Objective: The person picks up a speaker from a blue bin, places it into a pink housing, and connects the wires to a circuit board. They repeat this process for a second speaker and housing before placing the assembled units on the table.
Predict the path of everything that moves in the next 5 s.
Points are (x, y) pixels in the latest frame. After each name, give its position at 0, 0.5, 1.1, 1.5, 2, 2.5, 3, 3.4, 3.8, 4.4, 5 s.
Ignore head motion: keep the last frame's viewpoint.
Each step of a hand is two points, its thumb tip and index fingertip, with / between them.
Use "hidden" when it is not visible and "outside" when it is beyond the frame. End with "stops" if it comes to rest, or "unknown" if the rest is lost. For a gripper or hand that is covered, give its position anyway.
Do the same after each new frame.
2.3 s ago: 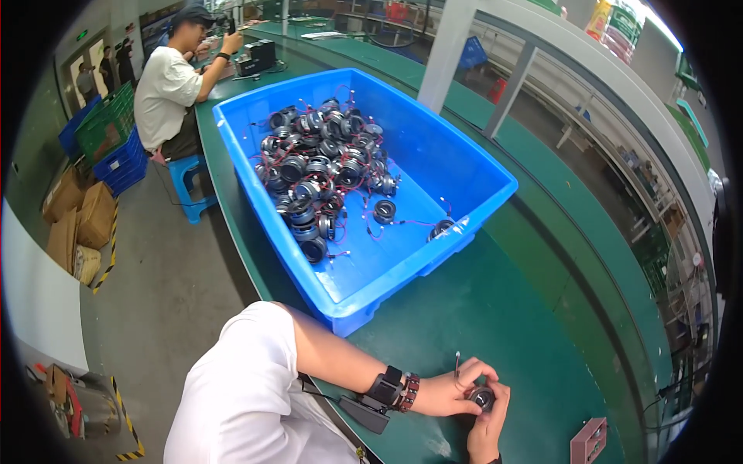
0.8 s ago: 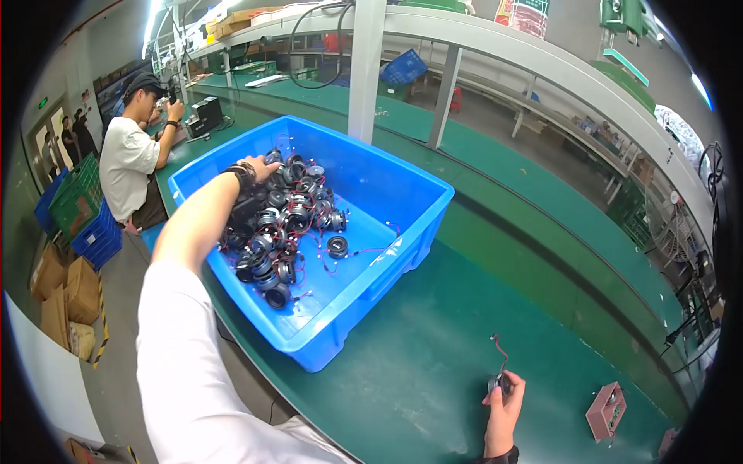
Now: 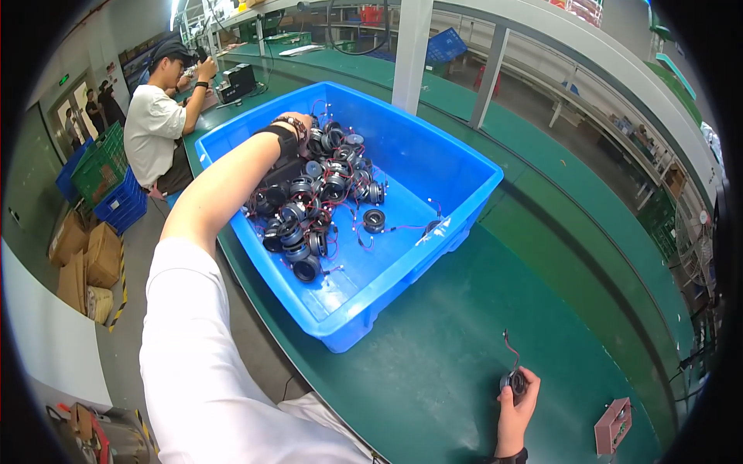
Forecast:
round black speaker with red and black wire: (514, 384) (512, 382) (505, 384) (503, 384) (499, 387) (498, 386) (492, 390) (510, 378) hidden hidden hidden
pink housing with green circuit board: hidden hidden hidden hidden hidden hidden (494, 205) (494, 205) (516, 212) (522, 220) (486, 381)
round black speaker with red and black wire: (311, 122) (411, 179) (364, 240) stops
pair of black wired speakers stuck together: hidden hidden hidden hidden hidden (349, 139) (348, 142) (405, 157) (391, 215) hidden hidden
left hand: (300, 149)/(298, 137) (404, 195)/(416, 181) (327, 157)/(335, 132) (328, 156)/(334, 130) (318, 145)/(329, 129) (334, 149)/(350, 131) (338, 152)/(358, 136) (401, 162)/(417, 145) (387, 220)/(410, 212) (407, 193)/(424, 181) (396, 138)/(401, 96)
right hand: (501, 386)/(516, 370) (498, 385)/(515, 369) (489, 390)/(510, 371) (486, 390)/(507, 371) (483, 392)/(505, 372) (480, 392)/(504, 371) (474, 398)/(497, 375) (493, 374)/(513, 362) (504, 227)/(511, 220) (530, 237)/(538, 236) (498, 403)/(508, 400)

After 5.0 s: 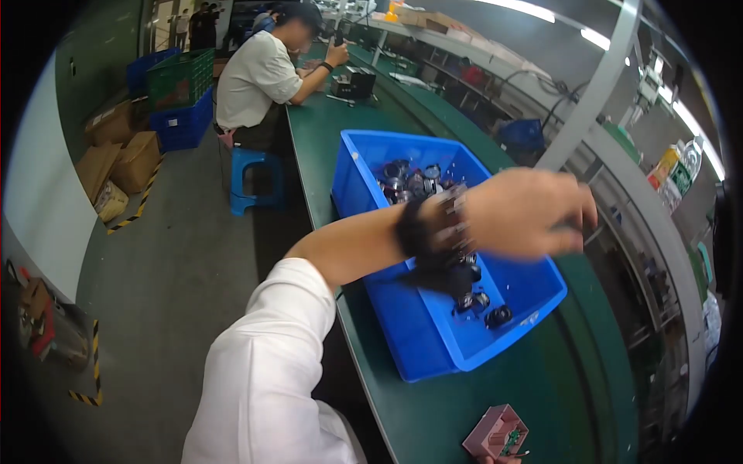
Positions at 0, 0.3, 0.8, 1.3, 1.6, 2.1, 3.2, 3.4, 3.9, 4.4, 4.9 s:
round black speaker with red and black wire: hidden outside outside outside outside outside (480, 453) (475, 450) (480, 449) (497, 453) (509, 454)
pink housing with green circuit board: (496, 435) (480, 460) (484, 456) (484, 456) (484, 456) (484, 456) (484, 456) (476, 456) (476, 456) (483, 458) (477, 460)
left hand: (566, 261)/(578, 237) outside outside outside outside outside/(507, 447) outside outside/(451, 450) outside/(457, 445) (464, 460)/(479, 440) (460, 444)/(469, 438)
right hand: (491, 457)/(498, 457) outside outside outside outside outside/(523, 452) outside/(493, 451) outside/(487, 451) (467, 463)/(492, 450) outside/(513, 454) outside/(523, 455)

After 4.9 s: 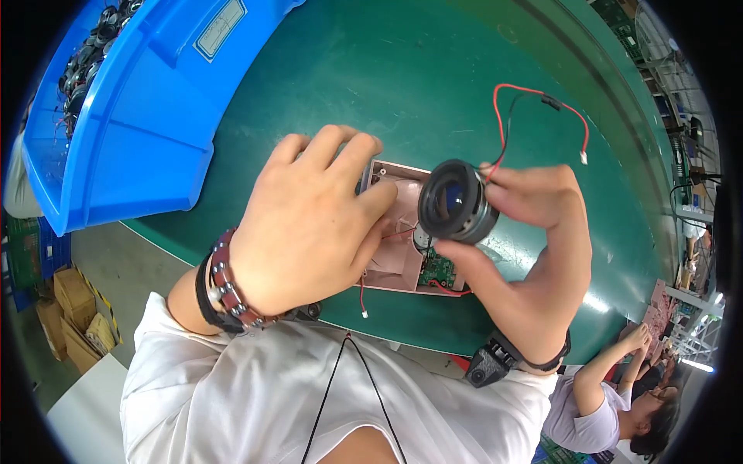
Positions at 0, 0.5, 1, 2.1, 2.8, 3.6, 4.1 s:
round black speaker with red and black wire: (457, 203) (456, 167) (397, 189) (385, 209) (395, 202) hidden hidden
pink housing with green circuit board: (414, 231) (408, 221) (408, 221) (395, 224) (411, 228) (409, 221) (419, 240)
left hand: (359, 221)/(365, 200) (313, 178)/(292, 168) (341, 234)/(313, 196) (352, 295)/(363, 200) (355, 245)/(374, 210) (417, 155)/(413, 142) (439, 187)/(429, 181)
right hand: (439, 247)/(490, 199) (441, 206)/(483, 162) (399, 229)/(426, 181) (386, 243)/(396, 206) (401, 230)/(404, 197) (440, 160)/(444, 163) (454, 177)/(458, 168)

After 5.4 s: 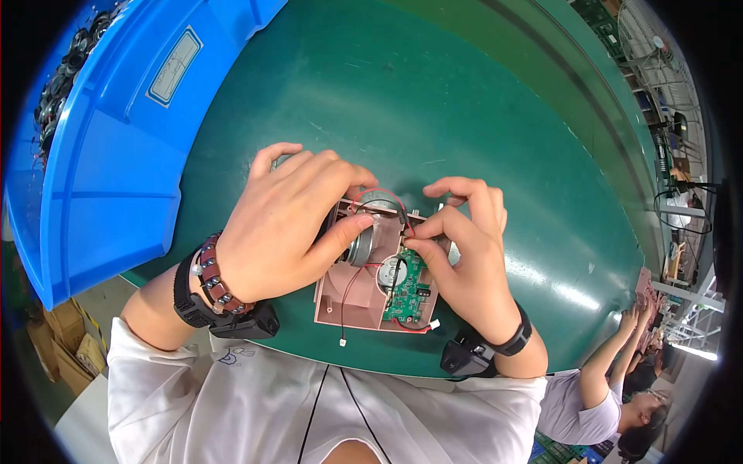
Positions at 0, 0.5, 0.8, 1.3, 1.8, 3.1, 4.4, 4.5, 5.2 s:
round black speaker with red and black wire: (358, 238) (358, 247) (362, 232) (364, 176) (477, 241) stops
pink housing with green circuit board: (378, 267) (381, 277) (377, 272) (372, 225) (373, 229) (378, 233) (484, 266) stops
left hand: (360, 218)/(361, 188) (359, 230)/(367, 201) (359, 229)/(369, 191) (321, 237)/(331, 157) (305, 269)/(317, 243) (317, 312)/(321, 303) (399, 315)/(395, 314) stops
right hand: (416, 242)/(423, 239) (419, 239)/(423, 240) (419, 230)/(422, 226) (421, 164)/(425, 151) (425, 185)/(425, 170) (367, 275)/(381, 273) (521, 224)/(525, 224) (521, 224)/(525, 223) (513, 226)/(520, 226)

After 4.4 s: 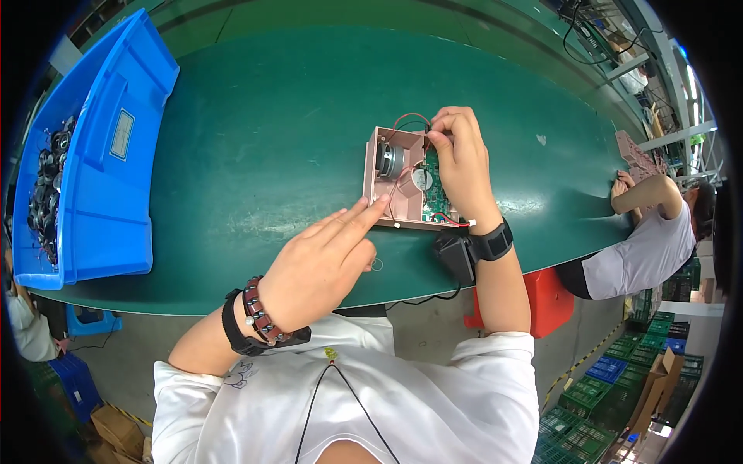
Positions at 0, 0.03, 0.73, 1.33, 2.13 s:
left hand: (361, 260)/(353, 258) (362, 260)/(353, 258) (365, 257)/(355, 255) (360, 260)/(351, 256) (379, 194)/(375, 183)

